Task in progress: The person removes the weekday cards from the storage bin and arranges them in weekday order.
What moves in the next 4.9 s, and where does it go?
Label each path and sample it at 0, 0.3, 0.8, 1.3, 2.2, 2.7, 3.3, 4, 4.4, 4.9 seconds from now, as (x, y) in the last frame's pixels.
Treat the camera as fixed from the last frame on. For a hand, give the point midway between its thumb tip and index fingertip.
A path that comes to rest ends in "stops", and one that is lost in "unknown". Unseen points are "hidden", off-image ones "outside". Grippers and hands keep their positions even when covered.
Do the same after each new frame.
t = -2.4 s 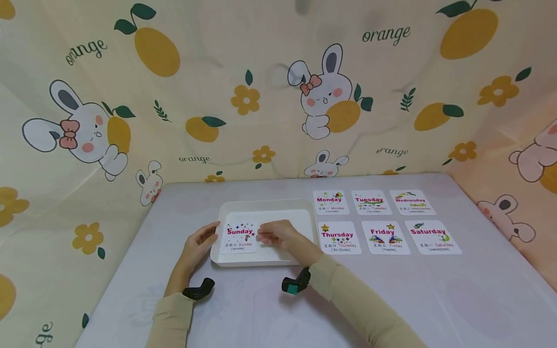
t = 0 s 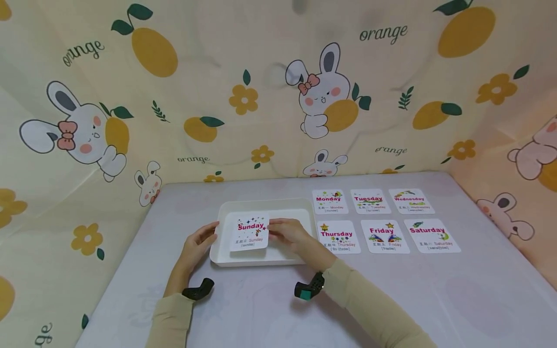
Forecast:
white Sunday flashcard: (250, 233) (253, 233) (257, 232) (267, 238) (281, 242) (295, 243) (309, 247) (325, 250) (332, 260) (338, 268)
right hand: (272, 225) (276, 224) (283, 224) (290, 227) (304, 232) (318, 236) (330, 240) (346, 244) (353, 254) (360, 262)

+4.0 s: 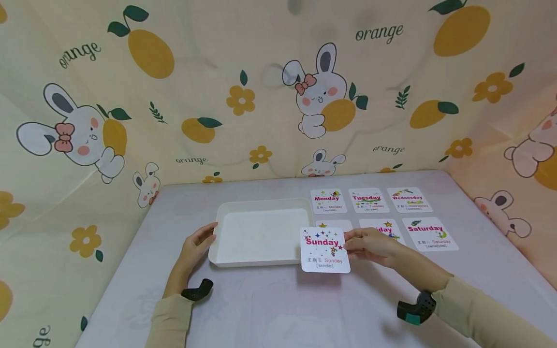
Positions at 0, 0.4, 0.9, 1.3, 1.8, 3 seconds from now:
white Sunday flashcard: (324, 249) (330, 259) (336, 267) (342, 275) (346, 282) (348, 282)
right hand: (345, 244) (352, 253) (358, 261) (363, 267) (367, 273) (370, 275)

